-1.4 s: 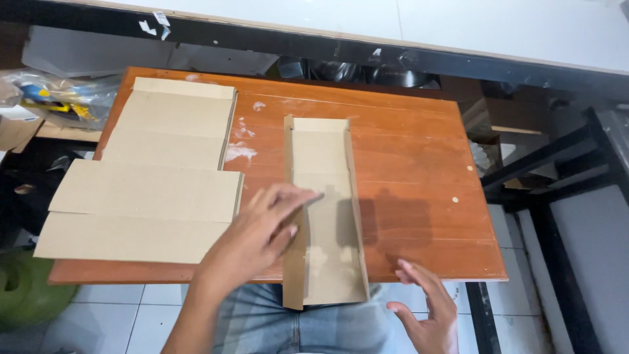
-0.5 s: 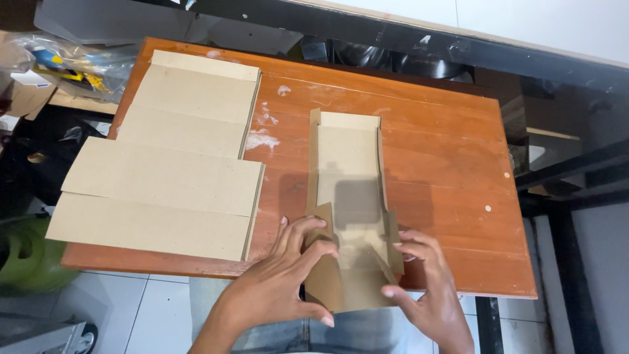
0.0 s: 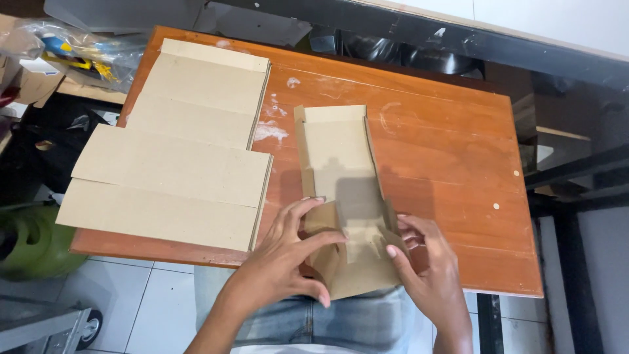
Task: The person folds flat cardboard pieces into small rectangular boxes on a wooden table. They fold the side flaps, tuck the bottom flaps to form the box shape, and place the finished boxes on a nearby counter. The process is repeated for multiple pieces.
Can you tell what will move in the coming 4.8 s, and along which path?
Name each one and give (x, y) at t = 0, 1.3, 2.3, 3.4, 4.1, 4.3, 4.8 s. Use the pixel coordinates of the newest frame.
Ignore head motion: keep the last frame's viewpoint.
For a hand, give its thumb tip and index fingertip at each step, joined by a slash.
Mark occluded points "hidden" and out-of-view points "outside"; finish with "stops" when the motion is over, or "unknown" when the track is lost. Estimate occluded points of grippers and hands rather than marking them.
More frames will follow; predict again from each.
brown cardboard folding box: (348, 205) (332, 201) (344, 212) (362, 191) (368, 201) stops
left hand: (336, 304)/(346, 245) (321, 255)/(310, 221) (325, 198)/(297, 147) (309, 131)/(293, 88) (317, 139)/(302, 93) (316, 137)/(303, 94) (308, 117)/(296, 100)
right hand: (390, 245)/(397, 218) (384, 206)/(388, 187) (371, 147)/(384, 119) (372, 123)/(362, 76) (375, 121)/(369, 85) (373, 122)/(363, 106) (374, 107)/(394, 122)

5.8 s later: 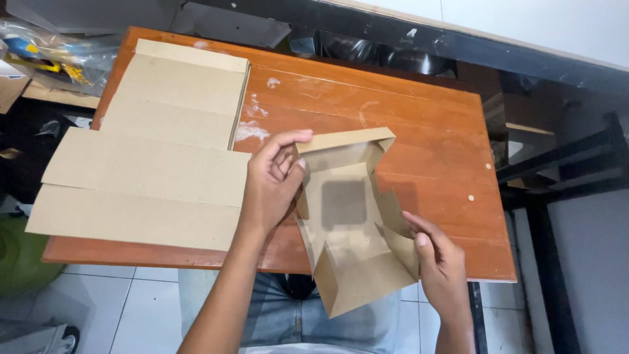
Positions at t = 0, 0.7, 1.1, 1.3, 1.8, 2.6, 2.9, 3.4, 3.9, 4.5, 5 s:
brown cardboard folding box: (352, 218) (353, 226) (349, 221) (348, 218) (349, 218) (356, 220) (359, 218) (363, 221) (366, 230) (362, 230) (361, 236)
left hand: (299, 163)/(309, 139) (303, 207)/(310, 185) (295, 195)/(294, 171) (289, 196)/(287, 172) (293, 201)/(294, 177) (301, 192)/(317, 173) (300, 205)/(321, 182) (302, 210)/(328, 192) (321, 266)/(336, 253) (329, 285)/(343, 280) (333, 283)/(340, 287)
right hand: (421, 235)/(406, 217) (398, 205)/(395, 201) (445, 205)/(409, 209) (466, 223)/(421, 215) (384, 268)/(383, 235) (352, 278)/(370, 239) (354, 269)/(368, 254) (308, 293)/(299, 278) (316, 289)/(319, 277) (338, 306)/(404, 280) (395, 245)/(394, 224)

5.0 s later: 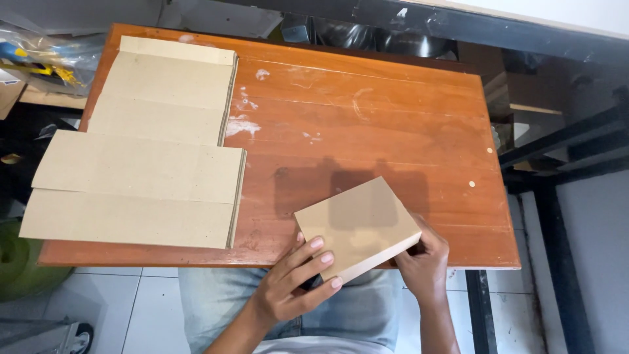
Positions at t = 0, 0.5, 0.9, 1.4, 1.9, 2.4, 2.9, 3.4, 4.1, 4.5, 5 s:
brown cardboard folding box: (358, 228) (353, 223) (347, 222) (351, 224) (348, 214) (348, 224) (348, 222) (356, 222) (348, 217) stops
left hand: (330, 278)/(336, 281) (316, 281)/(327, 267) (299, 271)/(315, 253) (314, 313)/(330, 252) (328, 258)/(319, 251) (334, 269)/(323, 246) (333, 271)/(325, 242) (305, 259)/(322, 235) (294, 243)/(304, 226) (291, 249)/(300, 236) (294, 256)/(307, 239)
right hand: (394, 235)/(392, 214) (390, 227)/(391, 211) (397, 220)/(393, 191) (403, 206)/(389, 181) (400, 211)/(386, 185) (413, 231)/(408, 216) (398, 257)/(400, 231) (407, 252)/(416, 241) (400, 249)/(407, 234) (399, 248)/(407, 232) (398, 256)/(403, 240)

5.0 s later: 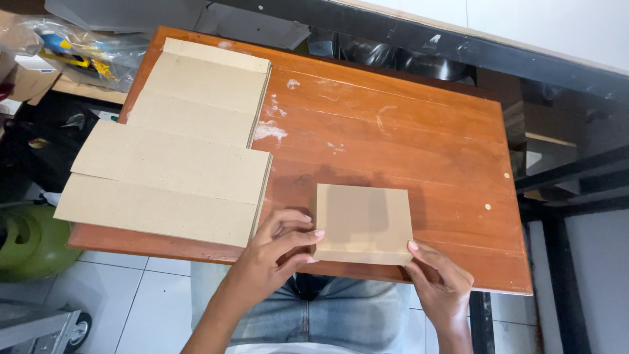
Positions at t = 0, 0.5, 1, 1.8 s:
left hand: (307, 253)/(323, 237) (322, 265)/(327, 241) (335, 271)/(330, 233) (325, 234)/(311, 184)
right hand: (405, 265)/(411, 250) (394, 279)/(412, 248) (405, 255)/(431, 226) (381, 258)/(378, 194)

